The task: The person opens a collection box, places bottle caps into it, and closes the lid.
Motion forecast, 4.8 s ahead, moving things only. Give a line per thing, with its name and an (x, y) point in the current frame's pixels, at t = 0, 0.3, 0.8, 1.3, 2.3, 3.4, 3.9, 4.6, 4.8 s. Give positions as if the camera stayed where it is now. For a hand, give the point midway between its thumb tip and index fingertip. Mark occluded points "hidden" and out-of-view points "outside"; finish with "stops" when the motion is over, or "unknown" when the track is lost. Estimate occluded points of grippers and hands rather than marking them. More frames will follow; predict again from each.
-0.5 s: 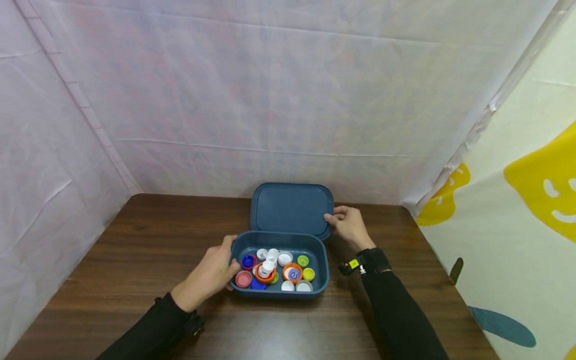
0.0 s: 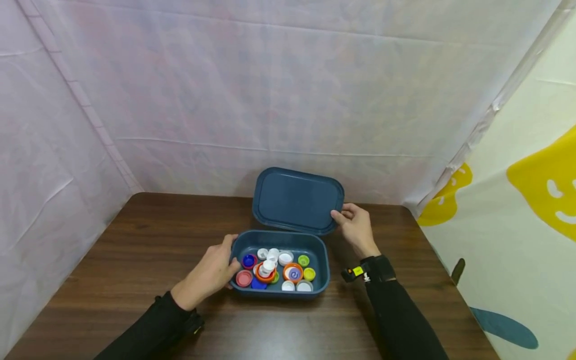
blue plastic box lid: (298, 201) (300, 200) (296, 205) (288, 213) (283, 210) (287, 228) (283, 235) (280, 245) (279, 250)
left hand: (237, 249) (238, 248) (243, 224) (242, 217) (233, 217) (234, 221) (237, 226) (237, 232) (237, 237)
right hand: (330, 209) (333, 210) (331, 213) (327, 215) (333, 210) (326, 219) (324, 218) (321, 233) (320, 239)

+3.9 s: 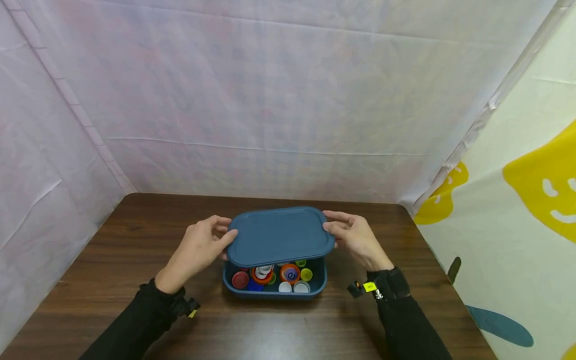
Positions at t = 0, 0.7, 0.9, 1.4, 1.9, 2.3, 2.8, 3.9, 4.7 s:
blue plastic box lid: (280, 236) (277, 246) (277, 251) (275, 257) (275, 260) (275, 261) stops
left hand: (233, 227) (234, 234) (234, 238) (233, 244) (233, 247) (234, 248) (235, 249) (239, 254) (255, 251)
right hand: (322, 218) (318, 233) (318, 239) (316, 247) (316, 249) (317, 250) (317, 250) (315, 253) (304, 246)

